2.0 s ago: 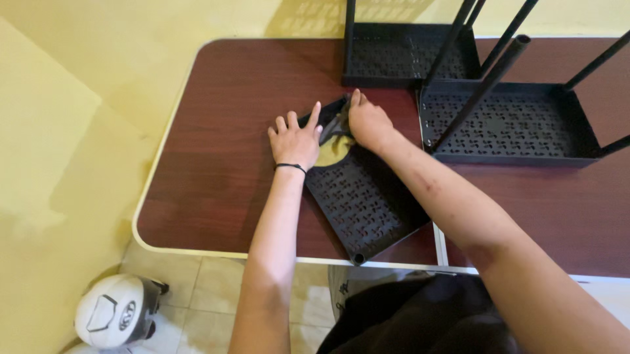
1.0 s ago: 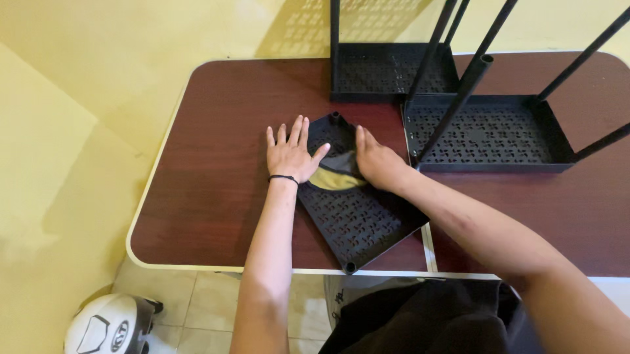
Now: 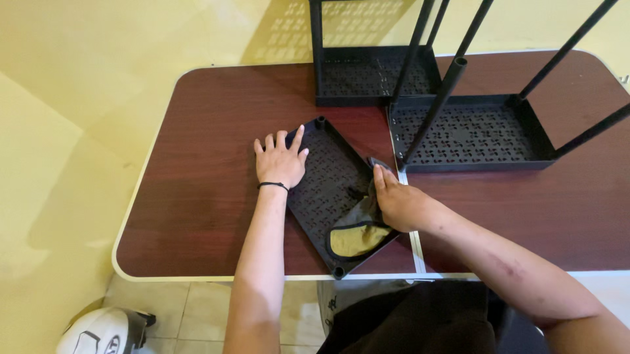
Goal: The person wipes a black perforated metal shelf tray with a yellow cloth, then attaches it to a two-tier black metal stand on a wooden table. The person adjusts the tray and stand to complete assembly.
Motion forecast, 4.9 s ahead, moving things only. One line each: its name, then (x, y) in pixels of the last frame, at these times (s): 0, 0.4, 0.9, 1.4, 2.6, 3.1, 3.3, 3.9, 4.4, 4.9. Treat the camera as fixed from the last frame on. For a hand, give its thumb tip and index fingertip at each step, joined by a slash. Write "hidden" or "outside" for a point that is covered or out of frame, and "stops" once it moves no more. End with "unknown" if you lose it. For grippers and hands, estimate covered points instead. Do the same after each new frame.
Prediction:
black perforated shelf tray without poles: (333, 195) (334, 191) (330, 193) (291, 171) (299, 166) (296, 167) (296, 167) (298, 168) (297, 167) (324, 167)
yellow and gray cloth: (362, 224) (324, 170) (366, 226) (342, 166) (347, 160) (345, 178) (344, 173) (343, 154) (331, 158) (267, 172)
left hand: (306, 151)/(301, 125) (310, 157)/(302, 124) (311, 155)/(301, 124) (258, 161)/(218, 143) (318, 182)/(301, 129) (319, 176)/(299, 128) (318, 176)/(301, 128) (312, 179)/(299, 126) (237, 145)/(226, 139) (248, 147)/(250, 140)
right hand: (390, 203)/(381, 166) (333, 142)/(329, 108) (398, 209)/(390, 173) (355, 142)/(358, 131) (359, 147)/(365, 119) (365, 194)/(372, 193) (366, 181)/(370, 172) (354, 160)/(357, 150) (341, 155)/(343, 136) (268, 176)/(265, 153)

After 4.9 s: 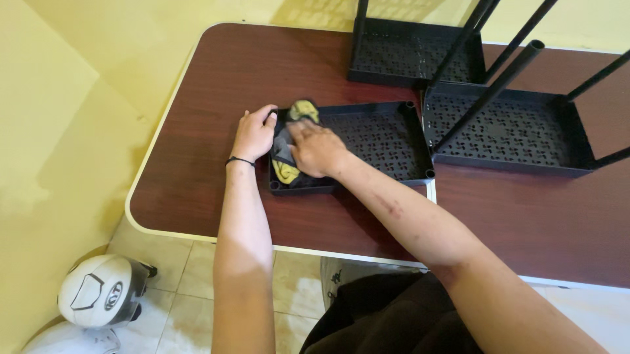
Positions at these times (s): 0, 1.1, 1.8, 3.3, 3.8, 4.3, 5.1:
yellow and gray cloth: (291, 144) (337, 139) (285, 135) (290, 152) (290, 162) (292, 153) (354, 147)
right hand: (292, 148)/(292, 124) (341, 135)/(365, 118) (286, 148)/(286, 135) (295, 157)/(284, 123) (312, 178)/(281, 158) (302, 175)/(283, 144) (363, 176)/(352, 127)

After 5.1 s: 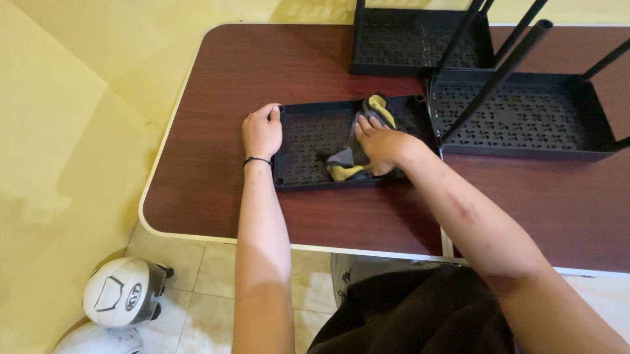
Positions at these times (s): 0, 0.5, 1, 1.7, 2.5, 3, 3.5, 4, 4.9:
black perforated shelf tray without poles: (354, 142) (355, 141) (350, 146) (353, 143) (335, 153) (352, 162) (355, 168) stops
yellow and gray cloth: (358, 143) (318, 148) (364, 157) (325, 142) (330, 113) (308, 138) (333, 119) (323, 121) (317, 122)
left hand: (275, 107)/(277, 105) (280, 110)/(280, 103) (273, 120)/(274, 110) (286, 127)/(285, 111) (286, 162)/(271, 164) (284, 94)/(284, 93) (293, 106)/(296, 103) (296, 106)/(294, 104) (285, 106)/(290, 105)
right hand: (369, 171)/(355, 122) (320, 172)/(320, 123) (349, 171)/(383, 149) (324, 154)/(333, 113) (333, 120)/(329, 95) (315, 154)/(297, 128) (332, 127)/(349, 99) (323, 139)/(321, 112) (317, 150)/(304, 109)

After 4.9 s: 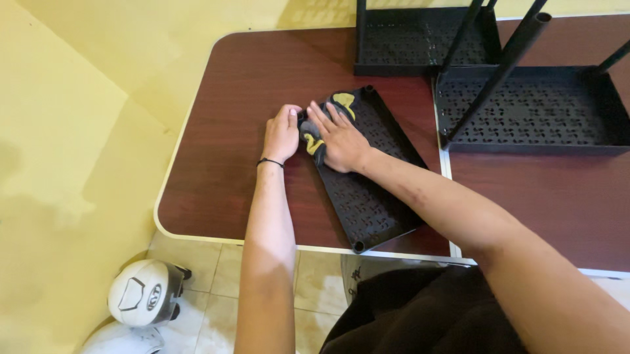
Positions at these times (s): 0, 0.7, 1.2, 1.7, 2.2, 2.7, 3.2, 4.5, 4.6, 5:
black perforated shelf tray without poles: (367, 167) (369, 166) (372, 164) (375, 165) (382, 166) (380, 169) (378, 168) (347, 105) (348, 111) (341, 117)
yellow and gray cloth: (325, 124) (327, 114) (340, 104) (334, 106) (352, 103) (337, 114) (363, 98) (368, 62) (367, 69) (397, 56)
left hand: (293, 109)/(298, 108) (304, 114)/(303, 108) (314, 117)/(304, 111) (321, 136)/(310, 107) (321, 136)/(309, 112) (318, 131)/(309, 115) (315, 130)/(308, 120) (280, 95)/(276, 61) (285, 100)/(280, 64) (282, 103)/(281, 74)
right hand: (325, 151)/(312, 111) (342, 101)/(334, 88) (352, 97)/(343, 90) (320, 126)/(312, 100) (333, 111)/(325, 99) (327, 117)/(314, 99) (376, 89)/(386, 86) (361, 36)/outside (352, 64)/(336, 18) (338, 111)/(316, 55)

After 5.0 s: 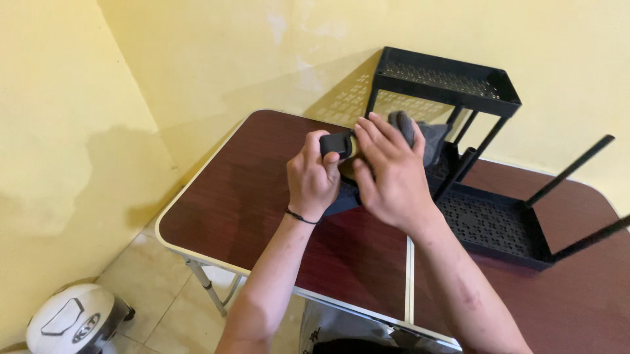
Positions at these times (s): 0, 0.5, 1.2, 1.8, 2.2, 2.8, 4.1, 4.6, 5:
black perforated shelf tray without poles: (362, 169) (359, 170) (355, 164) (352, 169) (338, 167) (320, 162) (334, 168) (332, 173) (345, 184)
yellow and gray cloth: (404, 143) (401, 132) (406, 154) (394, 158) (422, 173) (364, 150) (326, 165) (338, 180) (323, 195)
left hand: (333, 148)/(329, 135) (334, 156)/(332, 138) (315, 145)/(323, 143) (307, 144)/(316, 142) (279, 137)/(294, 140) (243, 157)/(267, 145) (295, 186)/(290, 168) (296, 185)/(290, 174) (279, 183)/(287, 181)
right hand: (361, 165)/(359, 130) (354, 155)/(335, 132) (383, 145)/(379, 116) (353, 153)/(350, 125) (389, 150)/(389, 122) (377, 145)/(380, 122) (317, 170)/(305, 162) (342, 165)/(326, 145) (332, 183)/(322, 165)

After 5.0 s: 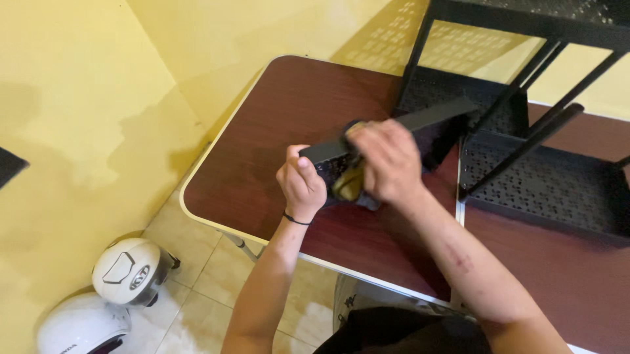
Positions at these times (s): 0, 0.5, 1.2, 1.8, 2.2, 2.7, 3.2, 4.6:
black perforated shelf tray without poles: (382, 153) (382, 154) (360, 159) (349, 159) (366, 157) (370, 153) (346, 158) (408, 129)
yellow and gray cloth: (355, 169) (353, 164) (413, 162) (407, 159) (381, 166) (382, 164) (435, 146) (450, 135)
left hand: (303, 155)/(312, 150) (294, 161)/(304, 157) (287, 160)/(298, 157) (268, 155)/(283, 155) (279, 156)/(292, 156) (280, 155)/(292, 153) (255, 153)/(276, 152) (354, 140)/(338, 99)
right hand: (367, 153)/(355, 133) (361, 176)/(351, 147) (423, 139)/(441, 105) (412, 135)/(427, 100) (349, 187)/(359, 139) (321, 199)/(331, 148) (433, 136)/(456, 99) (368, 148)/(359, 99)

